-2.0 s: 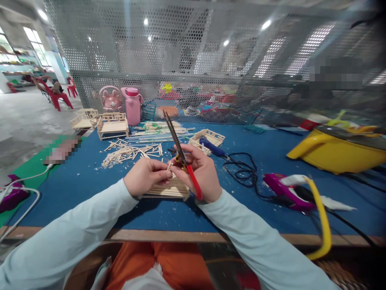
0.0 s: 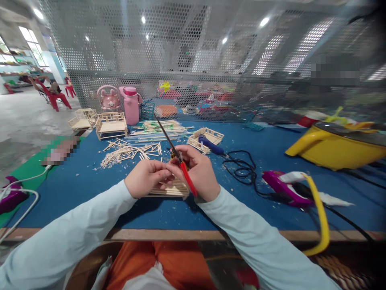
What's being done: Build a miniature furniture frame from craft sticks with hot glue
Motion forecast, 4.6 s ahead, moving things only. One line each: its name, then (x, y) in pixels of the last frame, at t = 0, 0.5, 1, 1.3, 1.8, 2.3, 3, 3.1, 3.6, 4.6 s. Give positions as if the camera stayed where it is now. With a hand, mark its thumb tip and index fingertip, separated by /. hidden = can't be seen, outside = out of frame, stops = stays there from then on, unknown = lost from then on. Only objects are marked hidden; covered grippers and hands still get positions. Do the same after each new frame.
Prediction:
red and yellow handled scissors: (179, 160) (185, 146) (178, 156) (177, 158) (177, 158) (176, 158) (178, 159) (178, 160) (183, 151) (181, 158)
short wooden stick: (169, 164) (159, 147) (161, 152) (162, 154) stops
left hand: (179, 173)/(176, 176) (165, 147)/(167, 148) (161, 159)/(169, 157) (155, 161)/(167, 162) (154, 160)/(166, 163) (154, 159)/(168, 159) (154, 161)/(168, 162) (153, 161)/(166, 163) (160, 157)/(167, 157) (161, 158)/(168, 159)
right hand: (166, 166)/(172, 151) (174, 159)/(175, 141) (171, 176)/(170, 153) (170, 180)/(169, 154) (169, 180)/(169, 154) (169, 183)/(170, 155) (171, 179)/(172, 155) (171, 178)/(172, 155) (173, 165)/(174, 150) (173, 166)/(177, 156)

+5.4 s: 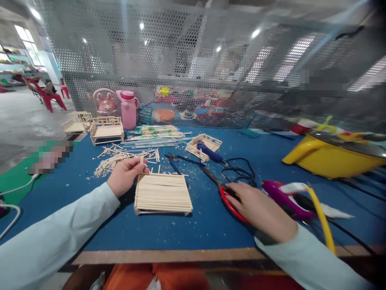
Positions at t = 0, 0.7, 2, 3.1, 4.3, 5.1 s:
short wooden stick: (142, 162) (160, 181) (165, 162) (151, 166) (150, 168) (152, 163)
left hand: (149, 163)/(149, 165) (154, 177)/(150, 147) (153, 174)/(149, 179) (151, 168)/(150, 169) (151, 174)/(150, 179) (151, 172)/(152, 174)
right hand: (230, 192)/(228, 192) (165, 182)/(161, 181) (164, 160)/(166, 164) (151, 165)/(151, 169) (150, 168)/(148, 171) (152, 159)/(153, 163)

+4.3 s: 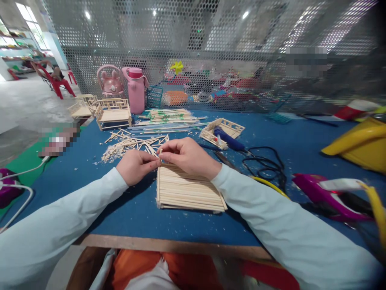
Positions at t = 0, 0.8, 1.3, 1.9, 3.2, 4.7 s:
left hand: (162, 162)/(160, 166) (162, 160)/(162, 162) (163, 160)/(163, 163) (160, 154)/(160, 159) (158, 165)/(161, 163) (160, 164)/(162, 164)
right hand: (161, 155)/(158, 158) (163, 145)/(164, 149) (163, 149)/(164, 151) (168, 145)/(163, 141) (159, 159)/(162, 159) (159, 157)/(158, 161)

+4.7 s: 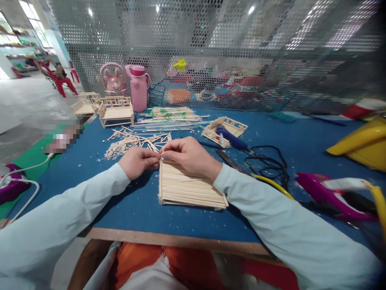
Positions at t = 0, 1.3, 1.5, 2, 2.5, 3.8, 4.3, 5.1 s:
blue hot glue gun: (229, 138) (229, 138) (229, 138) (229, 138) (224, 131) (199, 145) (192, 148) (191, 148)
short wooden stick: (161, 155) (160, 160) (160, 158) (162, 154) (165, 154) (148, 139) (152, 142) (152, 141)
left hand: (162, 161)/(164, 162) (162, 159)/(161, 161) (162, 159)/(161, 160) (163, 160)/(163, 161) (164, 159)/(166, 162) (153, 144)/(150, 150) (156, 147)/(154, 154) (157, 148)/(154, 155)
right hand: (161, 154)/(160, 159) (203, 164)/(204, 168) (204, 164)/(206, 168) (224, 129)/(222, 133) (226, 137)/(221, 132) (202, 150)/(205, 162) (196, 153)/(200, 164) (195, 154)/(202, 165)

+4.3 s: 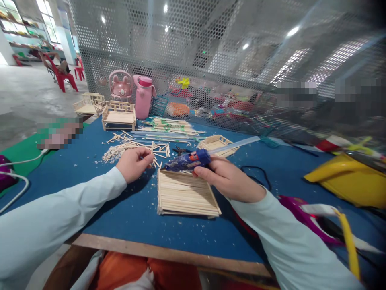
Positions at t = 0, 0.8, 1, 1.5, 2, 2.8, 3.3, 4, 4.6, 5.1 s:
blue hot glue gun: (190, 160) (189, 161) (192, 159) (232, 136) (221, 151) (224, 155) stops
short wooden stick: (152, 149) (152, 149) (153, 149) (154, 147) (160, 156) (161, 163) (161, 165) (164, 163) (167, 164) (167, 164)
left hand: (156, 155)/(152, 161) (156, 156)/(152, 162) (156, 156)/(152, 162) (157, 155)/(153, 160) (159, 160)/(157, 164) (152, 166)/(157, 163) (159, 176)/(165, 177) (157, 175)/(162, 172) (164, 180)/(157, 161) (167, 178)/(164, 169)
right hand: (194, 166)/(196, 176) (193, 167)/(198, 178) (193, 166)/(197, 177) (228, 142)/(225, 148) (226, 151)/(221, 145) (165, 160)/(162, 165) (163, 163)/(161, 169) (163, 164)/(160, 157) (193, 181)/(191, 186) (188, 175)/(185, 179)

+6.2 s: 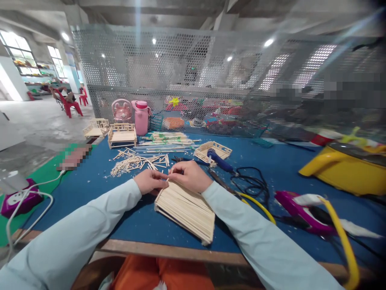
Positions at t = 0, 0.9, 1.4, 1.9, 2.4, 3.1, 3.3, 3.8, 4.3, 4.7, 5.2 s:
craft stick platform: (186, 211) (185, 211) (185, 211) (185, 211) (185, 211) (178, 207) stops
blue hot glue gun: (218, 160) (218, 160) (218, 160) (218, 160) (217, 159) (215, 158) (215, 157) (228, 143) (198, 167) (194, 169) (193, 169)
left hand: (174, 187)/(172, 181) (174, 188)/(171, 181) (174, 187)/(172, 181) (173, 187)/(172, 181) (174, 188)/(171, 182) (168, 179)/(165, 175) (161, 168)/(160, 163) (158, 169)/(168, 164) stops
right hand: (168, 175)/(170, 179) (170, 175)/(170, 180) (171, 173)/(171, 178) (170, 173)/(169, 179) (190, 155)/(190, 143) (217, 165)/(212, 157) (216, 165)/(213, 159) (223, 146)/(224, 144) (202, 172)/(196, 171) (196, 176)/(189, 170) (196, 176)/(187, 168)

